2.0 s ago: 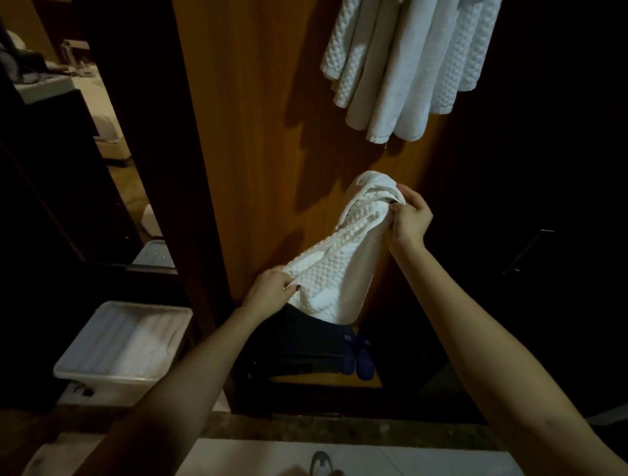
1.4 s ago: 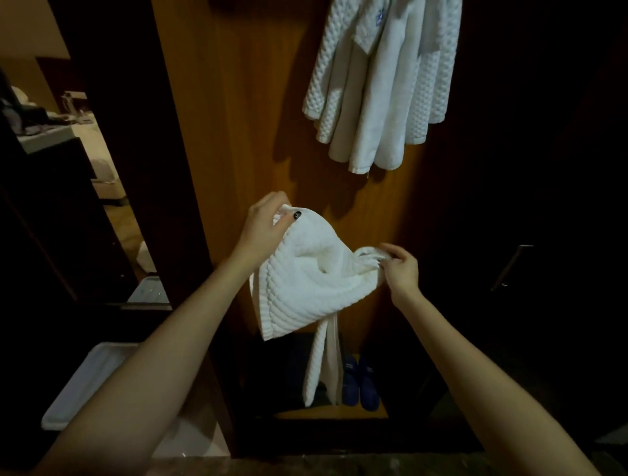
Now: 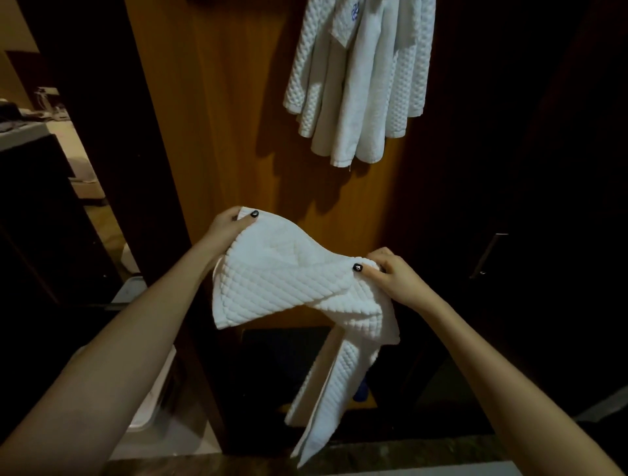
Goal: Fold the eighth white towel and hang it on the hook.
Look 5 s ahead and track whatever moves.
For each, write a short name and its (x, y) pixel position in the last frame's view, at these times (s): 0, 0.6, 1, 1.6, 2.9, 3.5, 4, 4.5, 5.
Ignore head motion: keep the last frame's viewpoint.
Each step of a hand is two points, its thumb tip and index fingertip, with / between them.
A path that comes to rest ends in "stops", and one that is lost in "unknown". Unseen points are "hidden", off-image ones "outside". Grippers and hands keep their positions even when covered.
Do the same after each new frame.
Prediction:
white waffle-textured towel: (329, 294) (349, 281) (360, 273) (374, 282) (401, 280) (380, 281) (323, 287) (281, 296) (318, 313)
left hand: (259, 215)/(259, 217) (258, 239)/(264, 235) (260, 244)/(252, 214) (329, 279)/(315, 256) (339, 297)/(333, 282) (280, 212)/(283, 198) (363, 199)/(335, 195) (317, 147)/(291, 184) (316, 145)/(320, 201)
right hand: (354, 265)/(363, 280) (377, 242)/(380, 264) (374, 227)/(382, 253) (341, 210)/(361, 235) (404, 205)/(392, 218) (387, 244)/(401, 265) (372, 195)/(370, 192) (327, 223)/(331, 225) (332, 213)/(326, 206)

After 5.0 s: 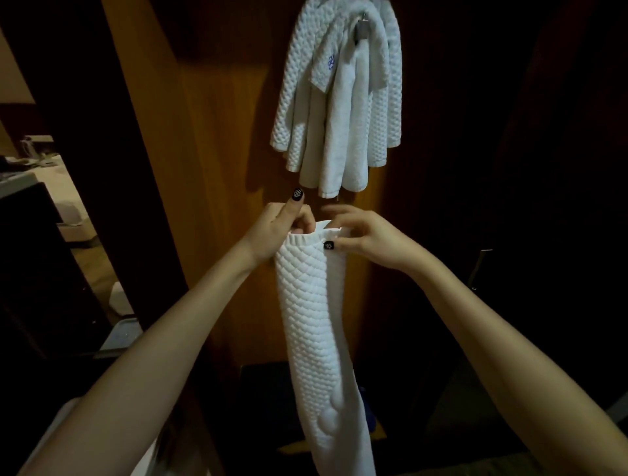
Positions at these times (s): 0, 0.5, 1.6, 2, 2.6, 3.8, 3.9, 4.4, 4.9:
white waffle-textured towel: (319, 343) (309, 343) (336, 468) (336, 468) (327, 472) (383, 469) (390, 445) (415, 376) (403, 378)
left hand: (307, 186)/(314, 236) (317, 241)/(303, 240) (286, 439)/(288, 438) (351, 461)/(351, 452) (389, 475)/(394, 466) (388, 435)/(382, 429) (392, 423)/(383, 416) (399, 314)/(393, 314) (400, 278)/(380, 276)
right hand: (326, 245)/(320, 240) (327, 242)/(333, 235) (343, 418)/(347, 421) outside outside (407, 435)/(404, 434) (411, 415)/(406, 414) (442, 298)/(441, 303) (432, 257)/(427, 266)

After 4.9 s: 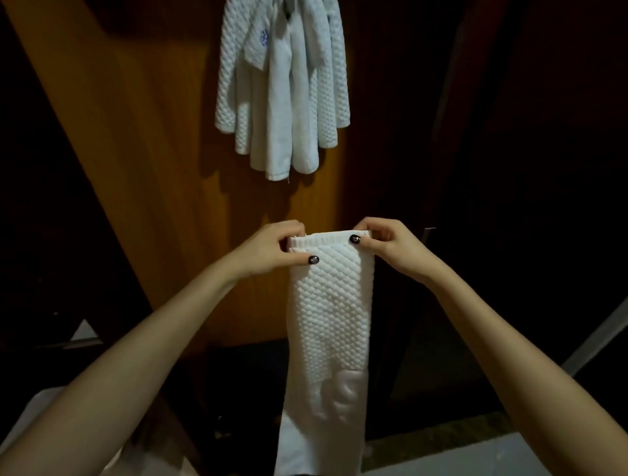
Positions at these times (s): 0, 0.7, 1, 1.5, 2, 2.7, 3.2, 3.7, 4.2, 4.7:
white waffle-textured towel: (329, 348) (261, 315) (264, 316) (278, 268) (275, 222) (277, 318) (293, 328) (311, 271) (311, 263) (315, 268)
left hand: (318, 256)/(303, 254) (255, 218)/(229, 210) (249, 191)/(226, 186) (269, 204)/(267, 191) (242, 88)/(239, 82) (262, 268)/(270, 260) (262, 232)/(275, 241) (299, 356)/(290, 343) (261, 250)/(263, 243) (284, 173)/(266, 139)
right hand: (351, 234)/(349, 243) (286, 206)/(288, 215) (274, 186)/(281, 193) (288, 112)/(292, 105) (276, 225)/(290, 185) (280, 236)/(312, 209) (299, 249)/(295, 227) (326, 188)/(324, 173) (319, 180)/(316, 165) (312, 189)/(334, 147)

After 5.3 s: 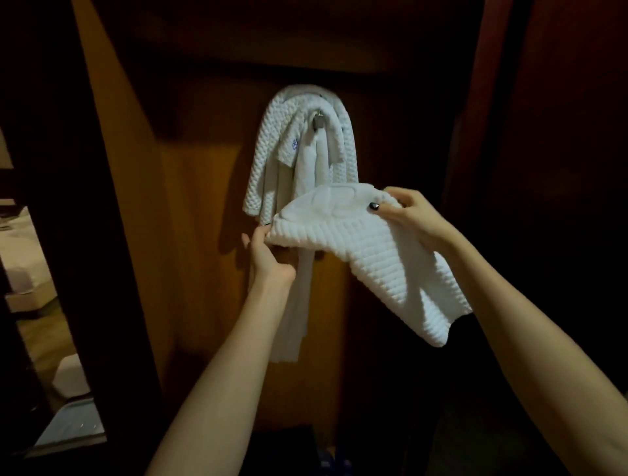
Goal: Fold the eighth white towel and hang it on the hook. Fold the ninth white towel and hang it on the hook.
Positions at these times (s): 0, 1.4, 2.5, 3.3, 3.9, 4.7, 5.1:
white waffle-textured towel: (358, 236) (318, 116) (305, 157) (305, 159) (305, 201) stops
left hand: (275, 228)/(253, 229) (285, 113)/(278, 112) (297, 165)/(282, 141) (295, 218)/(275, 207) (262, 343)/(252, 317) outside outside
right hand: (369, 208)/(375, 211) (340, 120)/(334, 117) (334, 158)/(341, 127) (336, 214)/(339, 197) (294, 344)/(298, 319) outside outside

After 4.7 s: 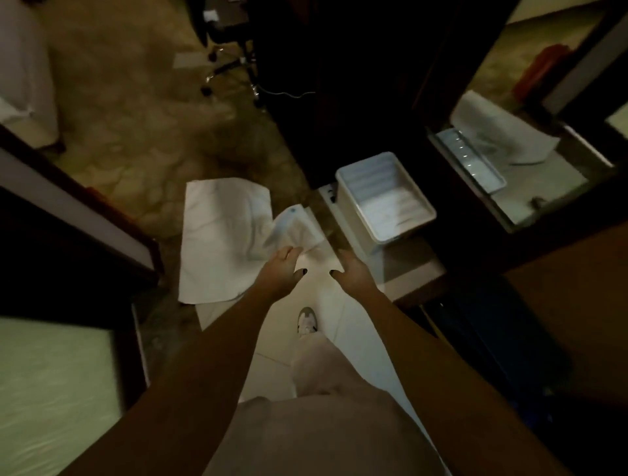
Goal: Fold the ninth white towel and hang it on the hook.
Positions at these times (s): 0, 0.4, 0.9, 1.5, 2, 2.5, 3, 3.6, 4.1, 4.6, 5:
small white towel with blue flower: (299, 236) (299, 236) (299, 236) (287, 234) (287, 220) (279, 117) (298, 115) (439, 176) outside outside outside
left hand: (304, 268)/(299, 247) (275, 218)/(270, 207) (283, 245)/(279, 241) (284, 259)/(282, 259) (273, 207)/(274, 205) (259, 90)/(256, 85) (274, 38)/(276, 48) (445, 105)/(457, 98) outside outside outside
right hand: (331, 270)/(339, 251) (308, 221)/(311, 212) (301, 242)/(303, 237) (303, 248)/(304, 249) (301, 209)/(302, 209) (306, 109)/(306, 112) (362, 91)/(370, 105) (517, 168)/(510, 163) outside outside outside

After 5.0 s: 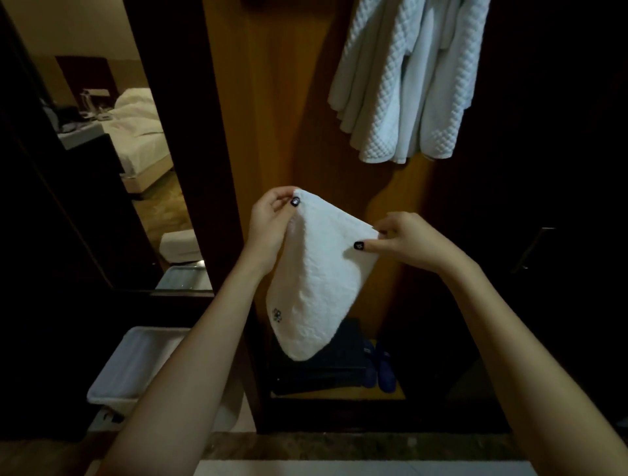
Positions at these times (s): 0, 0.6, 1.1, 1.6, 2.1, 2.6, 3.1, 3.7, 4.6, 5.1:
small white towel with blue flower: (316, 275) (365, 272) (354, 297) (345, 305) (360, 296) (364, 266) (360, 226) (366, 186) (433, 170) (492, 69)
left hand: (297, 199)/(299, 190) (318, 212)/(327, 201) (335, 197)/(353, 206) (344, 230)/(340, 198) (350, 231)/(355, 207) (343, 179)/(347, 168) (353, 188)/(364, 148) (343, 150)/(340, 110) (390, 125)/(387, 93) (398, 57)/(413, 30)
right hand: (354, 242)/(375, 250) (391, 222)/(390, 224) (356, 243)/(357, 240) (351, 224)/(353, 226) (355, 219)/(358, 221) (360, 238)/(371, 237) (374, 199)/(387, 206) (404, 253)/(413, 232) (498, 227)/(520, 255) (608, 59)/(612, 59)

